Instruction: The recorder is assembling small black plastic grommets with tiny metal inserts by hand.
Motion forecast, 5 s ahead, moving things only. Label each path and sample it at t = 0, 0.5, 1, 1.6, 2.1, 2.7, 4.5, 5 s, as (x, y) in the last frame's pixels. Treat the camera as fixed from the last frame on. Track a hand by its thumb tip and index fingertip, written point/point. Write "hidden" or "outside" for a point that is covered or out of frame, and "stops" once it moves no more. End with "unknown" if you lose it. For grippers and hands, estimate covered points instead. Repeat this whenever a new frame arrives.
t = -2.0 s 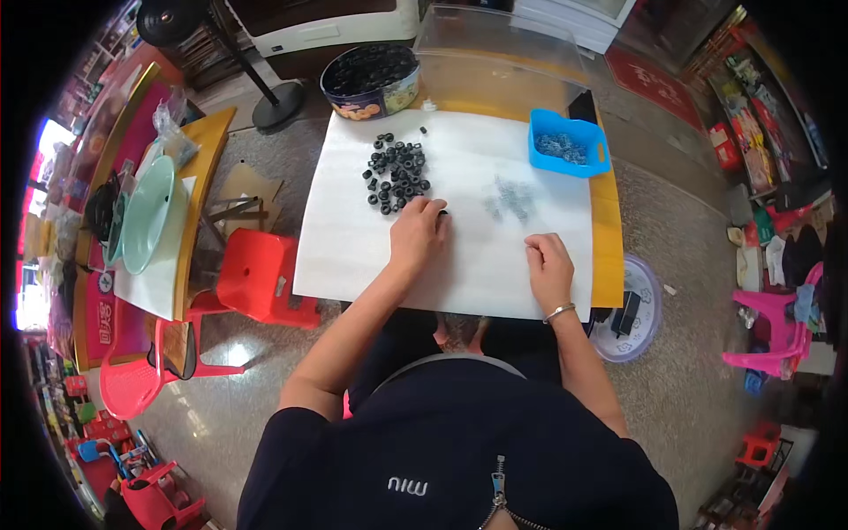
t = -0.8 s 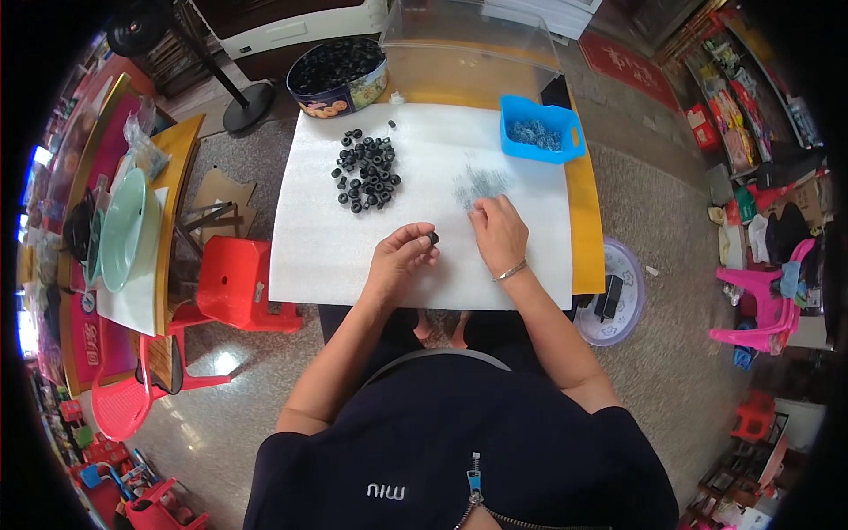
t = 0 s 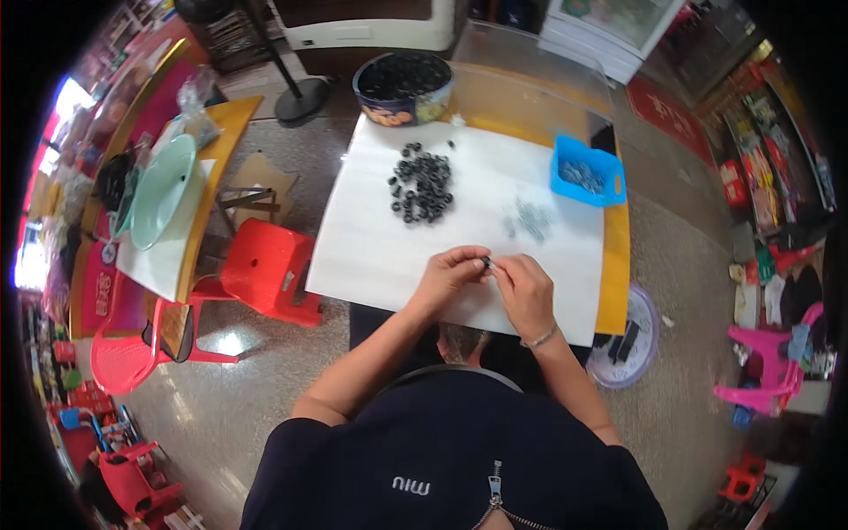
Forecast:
black plastic ring grommet: (485, 262) (483, 264) (479, 260) (458, 256) (459, 258) (463, 261) hidden (477, 279)
small black plastic plug: (450, 143) (450, 143) (450, 143) (450, 143) (461, 182) (477, 253) hidden hidden
left hand: (479, 262)/(486, 254) (480, 265)/(488, 255) (471, 262)/(480, 252) (452, 258)/(458, 248) (453, 259)/(461, 248) (453, 262)/(462, 250) (478, 282)/(487, 277) (471, 271)/(488, 273)
right hand: (500, 269)/(501, 264) (492, 270)/(496, 265) (496, 270)/(501, 266) (476, 163)/(475, 164) (460, 149)/(457, 148) (486, 256)/(478, 248) (486, 291)/(483, 281) (481, 290)/(486, 264)

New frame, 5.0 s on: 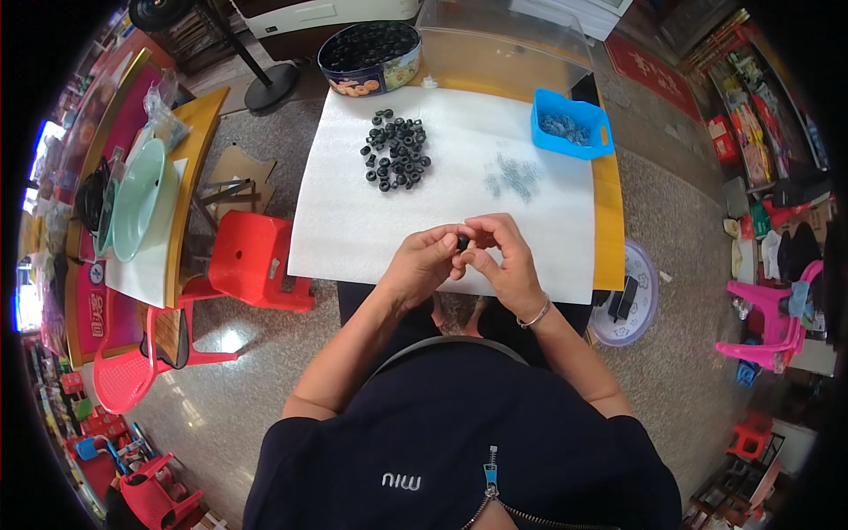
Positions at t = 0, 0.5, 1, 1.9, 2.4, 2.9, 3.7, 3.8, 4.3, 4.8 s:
black plastic ring grommet: (462, 242) (447, 240) (522, 100) hidden hidden hidden hidden hidden hidden hidden
black plastic ring grommet: hidden hidden hidden (426, 164) (431, 167) (462, 218) (448, 224) (442, 222) (443, 225) (463, 219)
left hand: (455, 234)/(474, 235) (430, 224)/(461, 237) (426, 213)/(455, 220) (425, 219)/(453, 218) (420, 216)/(446, 214) (453, 219)/(456, 211) (440, 226)/(442, 216) (434, 225)/(437, 213) (436, 227)/(439, 217) (454, 221)/(458, 213)
right hand: (467, 253)/(470, 226) (464, 256)/(464, 225) (519, 104)/(517, 96) (438, 166)/(433, 157) (437, 174)/(434, 165) (482, 229)/(479, 216) (495, 200)/(499, 198) (490, 198)/(494, 195) (498, 199)/(498, 200) (506, 198)/(508, 192)

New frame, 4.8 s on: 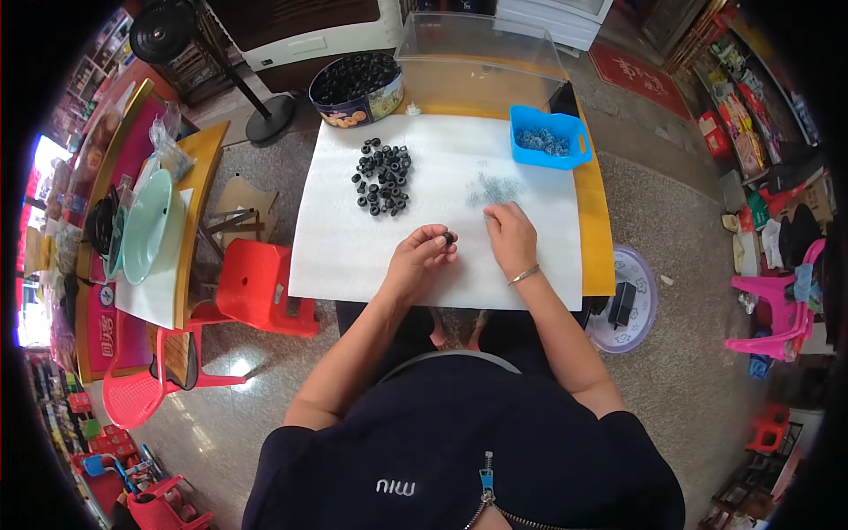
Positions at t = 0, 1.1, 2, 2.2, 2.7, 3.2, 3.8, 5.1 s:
black plastic ring grommet: (449, 237) hidden hidden hidden hidden hidden (440, 244) (413, 238)
left hand: (441, 240)/(445, 232) (469, 218)/(473, 224) (458, 208)/(455, 215) (457, 208)/(455, 215) (449, 213)/(445, 212) (444, 216)/(445, 210) (432, 246)/(438, 232) (405, 240)/(412, 231)
right hand: (491, 215)/(493, 208) (479, 222)/(475, 217) (483, 222)/(484, 216) (483, 225)/(485, 217) (522, 237)/(520, 228) (502, 245)/(504, 240) (459, 250)/(459, 243) (424, 196)/(424, 193)

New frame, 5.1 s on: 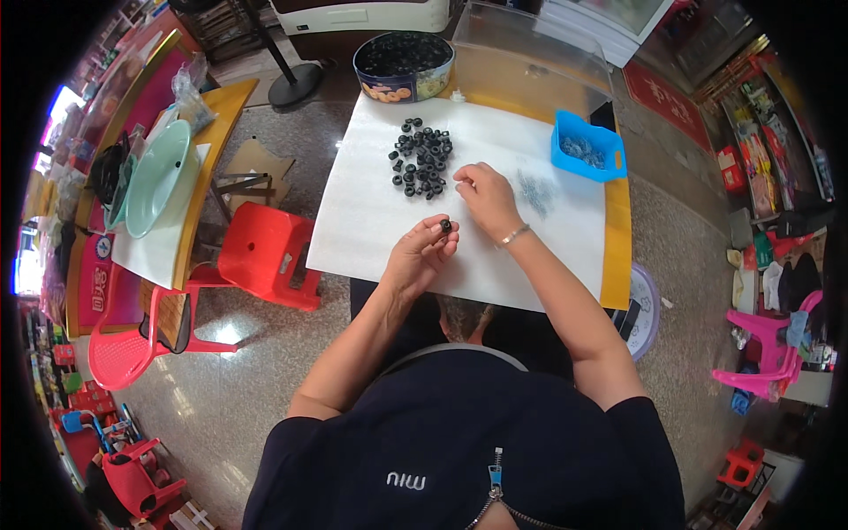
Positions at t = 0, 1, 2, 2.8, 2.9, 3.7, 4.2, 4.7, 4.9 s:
black plastic ring grommet: (445, 225) (458, 222) hidden (480, 248) (479, 253) (483, 250) (485, 248) (565, 52) hidden
left hand: (437, 226)/(444, 219) (448, 224)/(458, 214) (478, 251)/(484, 239) (474, 242)/(486, 241) (472, 243)/(486, 243) (502, 272)/(511, 279) (476, 240)/(493, 239) (466, 246)/(478, 241) (449, 245)/(458, 244)
right hand: (460, 185)/(460, 182) (468, 229)/(469, 219) (480, 254)/(484, 244) (479, 257)/(481, 238) (479, 262)/(476, 242) (505, 258)/(484, 255) (487, 256)/(482, 239) (569, 56)/(569, 49) (502, 128)/(497, 122)

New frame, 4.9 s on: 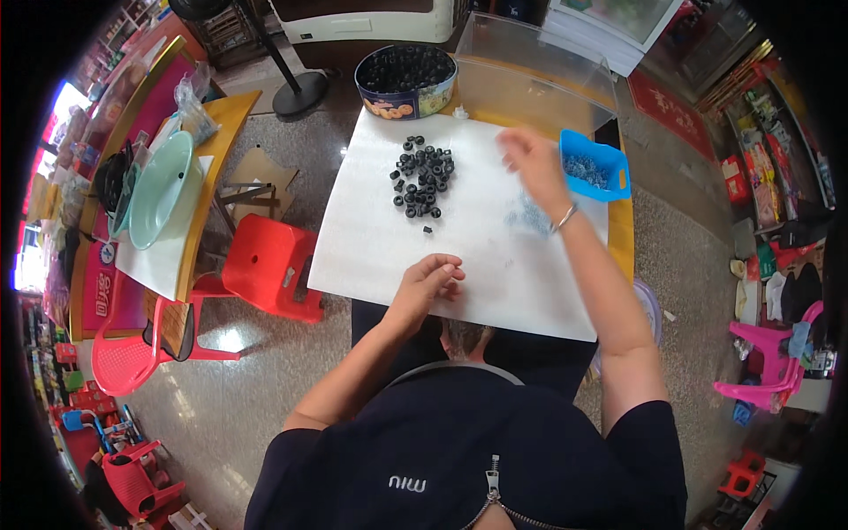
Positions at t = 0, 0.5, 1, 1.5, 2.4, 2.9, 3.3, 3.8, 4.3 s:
black plastic ring grommet: hidden (447, 213) (482, 265) (478, 262) (470, 258) (469, 260) (472, 263) (421, 265) (440, 256)
small black plastic plug: (428, 229) (428, 229) (428, 229) (428, 229) (428, 229) (428, 229) (428, 229) (427, 230) (469, 241)
left hand: (450, 266)/(460, 264) (432, 253)/(440, 249) (475, 261)/(480, 262) (486, 263)/(492, 267) (464, 260)/(471, 252) (461, 260)/(470, 250) (465, 265)/(474, 254) (412, 269)/(420, 253) (433, 259)/(440, 244)
right hand: (505, 147)/(501, 140) (451, 223)/(449, 211) (483, 273)/(479, 258) (496, 278)/(493, 261) (513, 263)/(513, 258) (484, 263)/(483, 258) (479, 269)/(480, 264) (432, 232)/(431, 224) (475, 242)/(466, 233)

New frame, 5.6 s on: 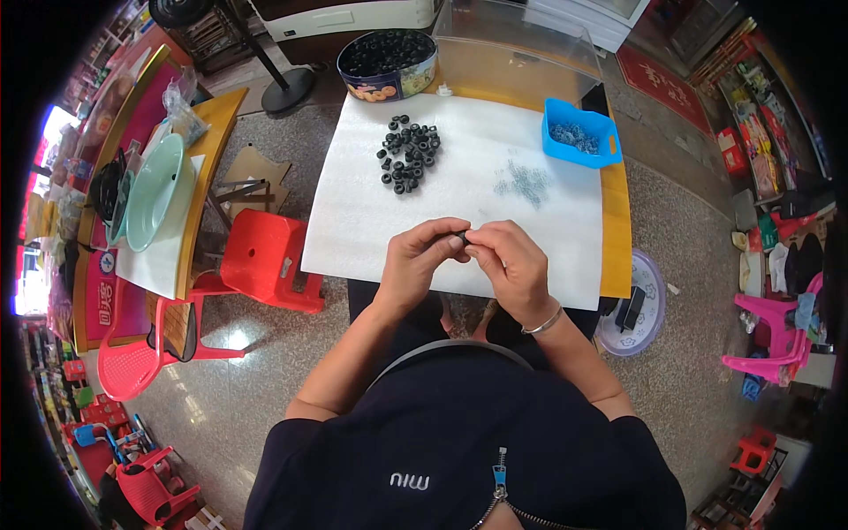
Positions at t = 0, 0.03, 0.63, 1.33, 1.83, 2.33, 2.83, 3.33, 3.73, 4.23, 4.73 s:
black plastic ring grommet: (461, 237) (461, 237) hidden hidden hidden hidden hidden hidden hidden (480, 254) (476, 250)
left hand: (457, 241)/(465, 227) (457, 241)/(465, 227) (473, 248)/(479, 237) (469, 245)/(482, 244) (476, 253)/(483, 247) (474, 247)/(478, 237) (482, 250)/(490, 244) (471, 242)/(479, 240) (473, 248)/(480, 247) (474, 251)/(479, 249) (468, 248)/(474, 242)
right hand: (476, 248)/(475, 236) (477, 248)/(475, 237) (474, 253)/(478, 248) (477, 258)/(474, 243) (480, 257)/(478, 247) (483, 257)/(480, 244) (481, 250)/(475, 227) (479, 256)/(474, 237) (486, 260)/(480, 244) (492, 260)/(487, 247) (492, 257)/(487, 243)

